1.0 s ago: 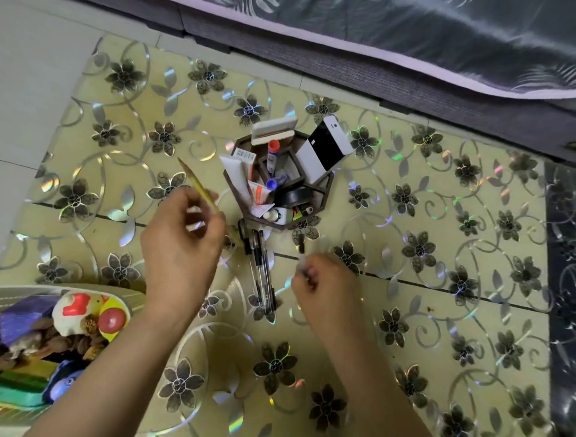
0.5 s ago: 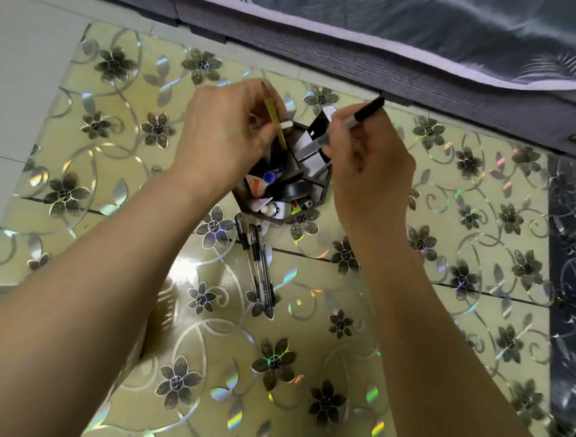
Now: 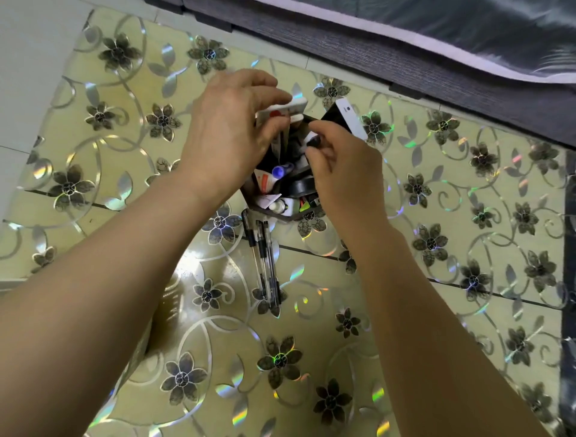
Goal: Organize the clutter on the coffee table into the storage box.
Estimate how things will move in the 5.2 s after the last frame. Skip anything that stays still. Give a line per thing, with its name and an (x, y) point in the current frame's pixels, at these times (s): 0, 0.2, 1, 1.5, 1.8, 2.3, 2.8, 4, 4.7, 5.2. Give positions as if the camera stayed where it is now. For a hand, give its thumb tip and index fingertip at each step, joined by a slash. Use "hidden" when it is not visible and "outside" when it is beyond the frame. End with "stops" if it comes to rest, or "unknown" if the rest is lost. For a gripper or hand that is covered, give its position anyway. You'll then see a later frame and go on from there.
black-capped pen: (308, 146) (307, 164) hidden hidden hidden hidden hidden hidden hidden hidden
black-capped pen: (255, 250) (255, 250) (254, 249) (179, 144) (239, 60) hidden hidden hidden hidden hidden
black-capped pen: (272, 263) (272, 263) (272, 256) (360, 112) (301, 141) (306, 141) (310, 141) (310, 141) (310, 141) hidden
brown octagonal desk organizer: (284, 173) (284, 173) (284, 173) (284, 173) (284, 173) (284, 173) (284, 173) (289, 171) (321, 193) (512, 283)
left hand: (289, 112)/(290, 94) (240, 140)/(238, 118) (254, 240)/(242, 228) (196, 154)/(190, 134) (251, 77)/(225, 24) (297, 141)/(306, 110) (250, 171)/(260, 156) (246, 187)/(239, 172) (281, 208)/(278, 179) (479, 267)/(484, 240)
right hand: (313, 148)/(307, 127) (327, 182)/(327, 161) (276, 261)/(282, 258) (361, 113)/(357, 115) (302, 146)/(305, 162) (342, 162)/(337, 146) (267, 255)/(269, 234) (333, 143)/(327, 123) (372, 212)/(362, 197) (552, 328)/(547, 320)

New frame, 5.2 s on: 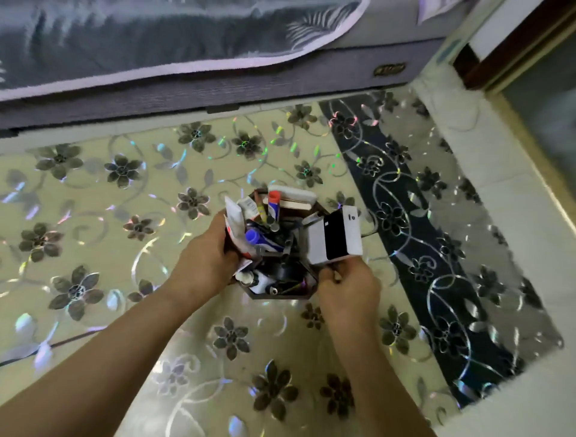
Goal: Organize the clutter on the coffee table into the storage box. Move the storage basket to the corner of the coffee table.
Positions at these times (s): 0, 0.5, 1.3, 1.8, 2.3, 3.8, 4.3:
brown octagonal desk organizer: (277, 248) (424, 162) (427, 153) stops
white basket of toys: outside outside outside outside outside (477, 276) (478, 267)
left hand: (244, 249)/(242, 221) (386, 157)/(383, 144) (346, 207)/(337, 181) outside outside (442, 226)/(475, 197) (446, 222)/(490, 197)
right hand: (330, 267)/(331, 259) (454, 180)/(450, 181) (403, 225)/(413, 206) (45, 431)/(90, 363) outside (528, 332)/(552, 296) (523, 316)/(551, 295)

